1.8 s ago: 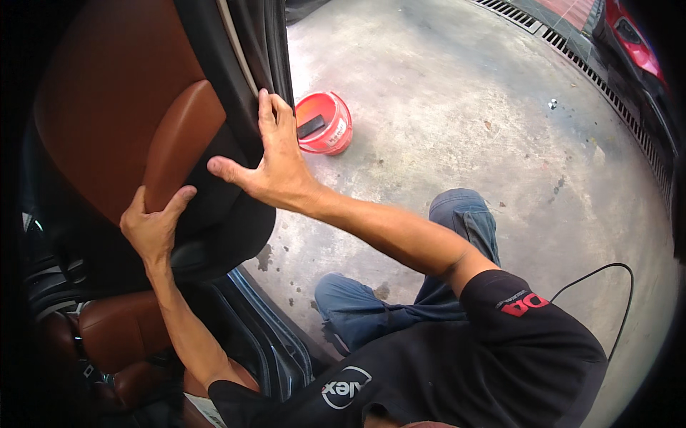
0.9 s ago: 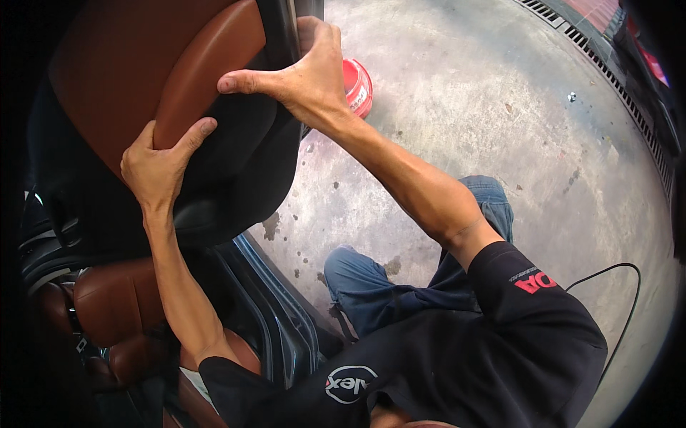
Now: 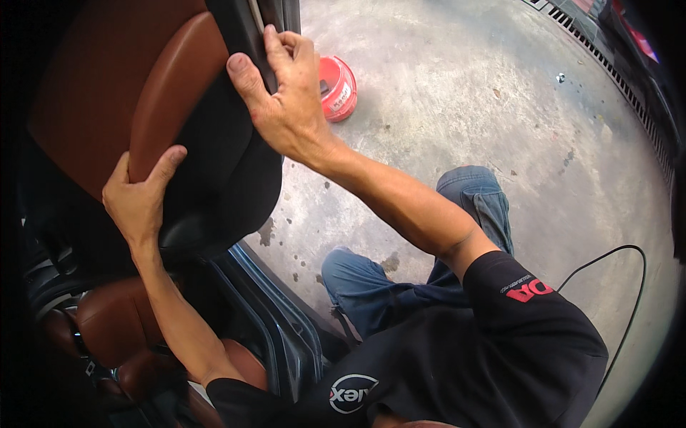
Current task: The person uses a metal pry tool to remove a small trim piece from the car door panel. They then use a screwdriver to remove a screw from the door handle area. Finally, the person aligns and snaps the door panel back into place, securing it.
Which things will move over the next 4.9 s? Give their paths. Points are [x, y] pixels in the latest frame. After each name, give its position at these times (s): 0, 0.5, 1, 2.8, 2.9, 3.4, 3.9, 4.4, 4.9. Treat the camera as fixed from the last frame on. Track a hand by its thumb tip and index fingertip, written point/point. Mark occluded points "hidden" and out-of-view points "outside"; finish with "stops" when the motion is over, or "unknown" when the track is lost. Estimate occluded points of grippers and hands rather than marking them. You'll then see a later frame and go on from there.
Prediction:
black and brown car door panel: [155, 118] [169, 133] [172, 140] [183, 141] [184, 139] [171, 149] [165, 144] [159, 144] [151, 145]
left hand: [180, 147]/[154, 156] [166, 148]/[149, 151] [161, 160]/[147, 163] [231, 253]/[237, 219] [230, 253]/[236, 220] [225, 250]/[231, 218] [236, 243]/[242, 204] [233, 242]/[240, 208] [219, 263]/[225, 229]
right hand: [227, 75]/[275, 34] [316, 68]/[293, 78] [287, 158]/[272, 164] [247, 235]/[244, 213] [247, 235]/[244, 213] [247, 231]/[246, 200] [244, 236]/[248, 201] stops

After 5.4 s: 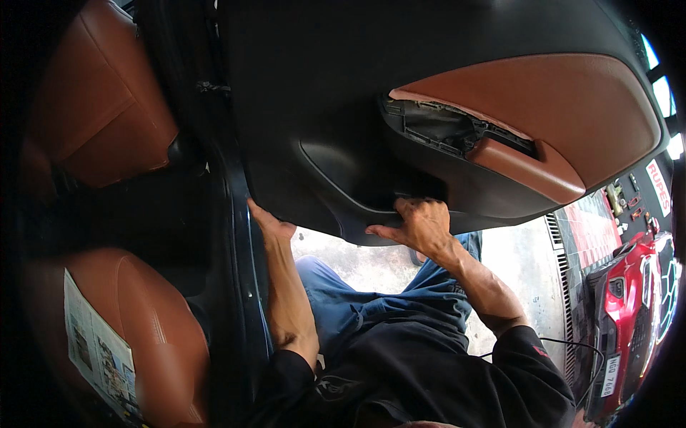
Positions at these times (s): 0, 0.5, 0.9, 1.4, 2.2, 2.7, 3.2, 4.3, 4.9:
black and brown car door panel: [418, 91] [416, 88] [419, 84] [433, 84] [431, 77] [434, 77] [419, 71] [425, 76] [427, 74]
left hand: [246, 192]/[270, 174] [227, 157]/[254, 153] [225, 141]/[244, 148] [241, 9]/[244, 63] outside/[230, 31] outside/[236, 30] outside/[257, 23] outside/[234, 24] outside/[213, 18]
right hand: [371, 235]/[402, 217] [371, 243]/[405, 223] [372, 244]/[405, 222] [369, 240]/[399, 221] outside outside outside outside outside

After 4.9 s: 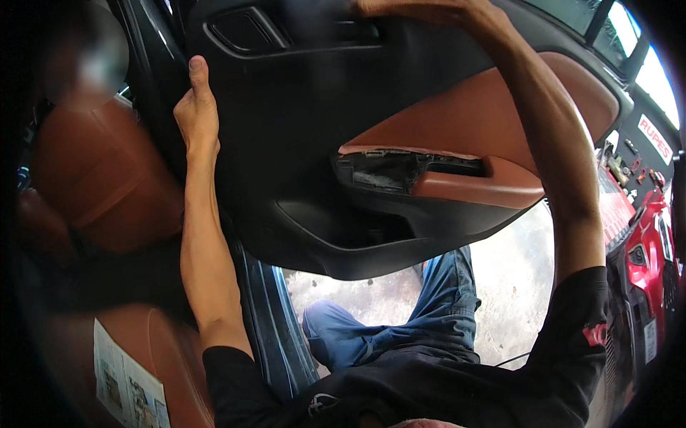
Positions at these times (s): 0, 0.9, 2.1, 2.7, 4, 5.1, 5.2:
black and brown car door panel: [381, 128] [389, 129] [396, 127] [405, 126] [401, 130] [401, 123] [398, 129]
black door handle lever: [338, 30] [338, 31] hidden [355, 31] [350, 24] [344, 28] [344, 28]
left hand: [201, 57]/[204, 107] [209, 59]/[209, 110] [335, 3]/[313, 12] [341, 23]/[328, 43] [360, 26]/[329, 27] [242, 21]/[180, 33] [251, 28]/[205, 45]
right hand: [379, 0]/outside [313, 29]/[341, 18] [321, 27]/outside [587, 140]/[599, 143] [574, 178]/[554, 165] [566, 182]/[549, 167] [568, 185]/[551, 168]

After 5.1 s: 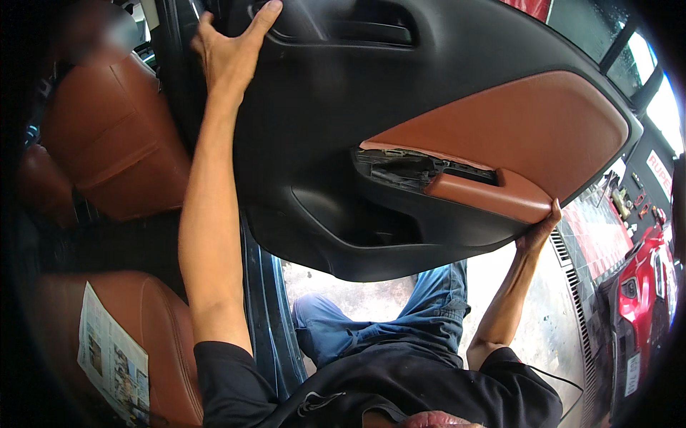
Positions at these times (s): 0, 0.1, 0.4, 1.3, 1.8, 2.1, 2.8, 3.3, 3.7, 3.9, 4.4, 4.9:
left hand: [278, 11]/[214, 13] [285, 19]/[235, 28] [307, 3]/outside outside outside [324, 11]/outside [333, 76]/[321, 41] [309, 78]/[318, 37] [352, 47]/[335, 30] [362, 42]/[334, 41] [349, 59]/[340, 37] [360, 52]/[347, 33]
right hand: [558, 200]/[544, 184] [560, 202]/[546, 186] [559, 200]/[544, 184] [559, 195]/[541, 184] [560, 205]/[542, 193] [557, 210]/[540, 199] [562, 209]/[547, 199] [563, 206]/[547, 197] [554, 211]/[538, 200] [556, 212]/[540, 200] [553, 205]/[539, 196] [443, 52]/outside

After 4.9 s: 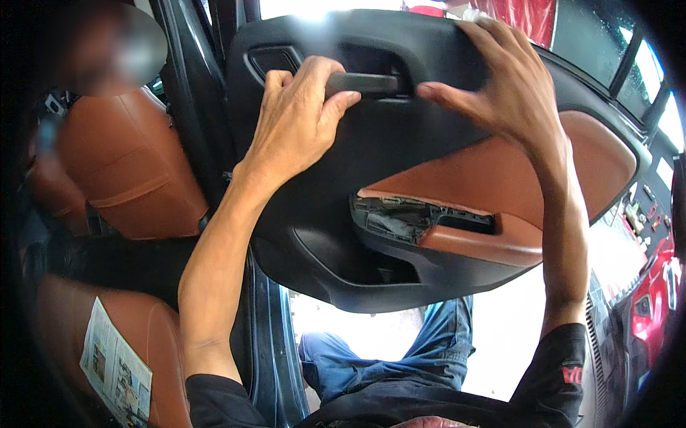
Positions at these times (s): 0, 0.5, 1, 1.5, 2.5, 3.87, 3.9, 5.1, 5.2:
left hand: [352, 100]/[340, 78] [356, 91]/[353, 69] [355, 90]/[353, 62] [333, 86]/[336, 40] [273, 58]/[244, 63] [367, 98]/[350, 82] [366, 97]/[350, 81] [320, 75]/[288, 55] [270, 74]/[221, 72]
right hand: [439, 95]/[473, 25] [399, 59]/[399, 8] [403, 55]/[408, 16] [400, 58]/[407, 27] [403, 50]/[446, 47] [402, 54]/[446, 55] [401, 53]/[444, 54] [405, 51]/[450, 49] [401, 49]/[443, 46]

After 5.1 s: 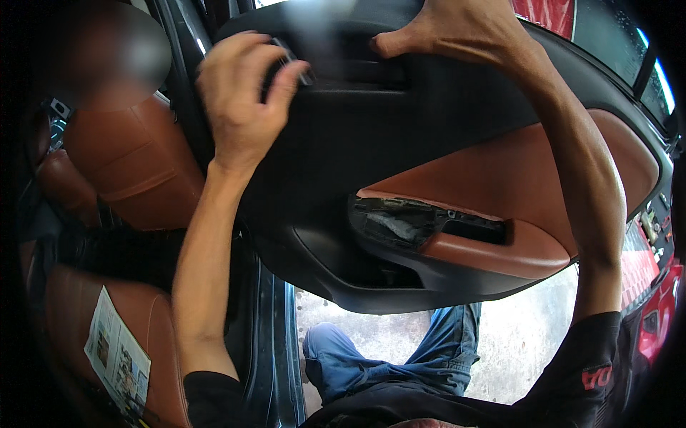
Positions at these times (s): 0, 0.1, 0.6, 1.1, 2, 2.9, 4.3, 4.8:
black and brown car door panel: [407, 166] [396, 165] [408, 169] [406, 167] [426, 165] [410, 171] [396, 165] [396, 165]
left hand: [306, 68]/[271, 48] [255, 70]/[208, 70] [246, 52]/[212, 77] [245, 47]/[232, 76] [236, 65]/[217, 89] [382, 116]/[341, 69] [87, 290]/[87, 298] [114, 387]/[107, 383]
right hand: [398, 38]/[451, 35] [394, 36]/[443, 32] [394, 38]/[432, 22] [426, 73]/outside [602, 221]/[595, 216] [601, 213]/[586, 208] [575, 204]/[590, 203] [566, 295]/[581, 295]

